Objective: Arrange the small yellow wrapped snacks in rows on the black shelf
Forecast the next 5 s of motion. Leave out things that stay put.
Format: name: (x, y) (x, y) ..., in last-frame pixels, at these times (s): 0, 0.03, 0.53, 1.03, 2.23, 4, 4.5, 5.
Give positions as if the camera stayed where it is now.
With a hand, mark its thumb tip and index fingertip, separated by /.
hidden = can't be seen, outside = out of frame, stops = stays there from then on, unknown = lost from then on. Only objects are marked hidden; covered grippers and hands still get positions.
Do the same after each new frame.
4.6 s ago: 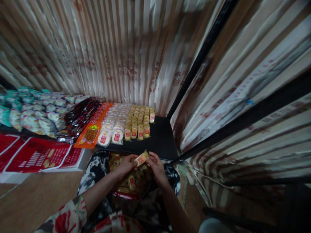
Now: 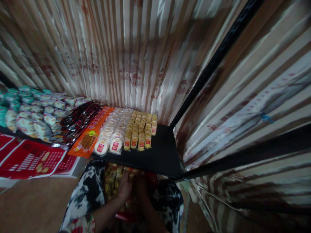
small yellow wrapped snack: hidden hidden (145, 174) (160, 152) (155, 132) stops
left hand: (128, 180)/(133, 172) (129, 180)/(133, 172) (141, 177)/(145, 171) (157, 165)/(158, 157) (171, 139)/(167, 131) (147, 186)/(149, 176) unknown

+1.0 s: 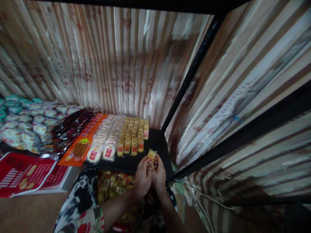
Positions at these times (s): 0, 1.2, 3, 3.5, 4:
small yellow wrapped snack: (152, 155) (147, 137) stops
left hand: (149, 168)/(150, 159) (162, 142)/(158, 135) (140, 190)/(142, 180) unknown
right hand: (152, 162)/(155, 155) (151, 142)/(149, 136) (139, 181)/(135, 175) unknown

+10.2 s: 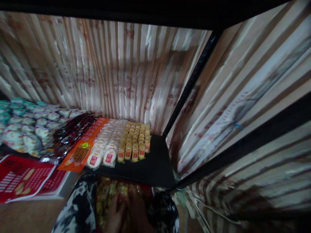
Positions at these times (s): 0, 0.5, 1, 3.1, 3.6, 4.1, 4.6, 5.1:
small yellow wrapped snack: (124, 193) (143, 171) (152, 159) (148, 149) stops
small yellow wrapped snack: hidden hidden hidden hidden hidden (133, 195) (141, 186) (150, 161)
right hand: (126, 195)/(127, 193) (145, 177)/(146, 173) (154, 163)/(154, 160) unknown

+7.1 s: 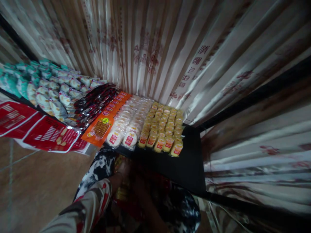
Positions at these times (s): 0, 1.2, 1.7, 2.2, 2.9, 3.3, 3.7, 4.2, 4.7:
round white rice cracker packet: hidden hidden (135, 184) (134, 186) (125, 184) (128, 164) (127, 149) (129, 143) (128, 143)
right hand: (131, 176)/(127, 174) (141, 175)/(138, 170) (140, 185)/(137, 182) unknown

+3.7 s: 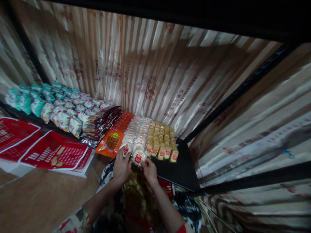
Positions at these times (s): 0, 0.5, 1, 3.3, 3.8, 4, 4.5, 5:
small yellow wrapped snack: hidden hidden hidden hidden hidden hidden (159, 189) (174, 170)
left hand: (129, 160)/(131, 152) (130, 155)/(127, 146) (129, 156)/(126, 146) (134, 177)/(134, 172) (131, 175)/(133, 173) (136, 178)/(139, 172) (158, 189)/(160, 189) (172, 169)/(175, 161)
right hand: (142, 161)/(141, 163) (142, 157)/(142, 158) (140, 157)/(144, 155) unknown

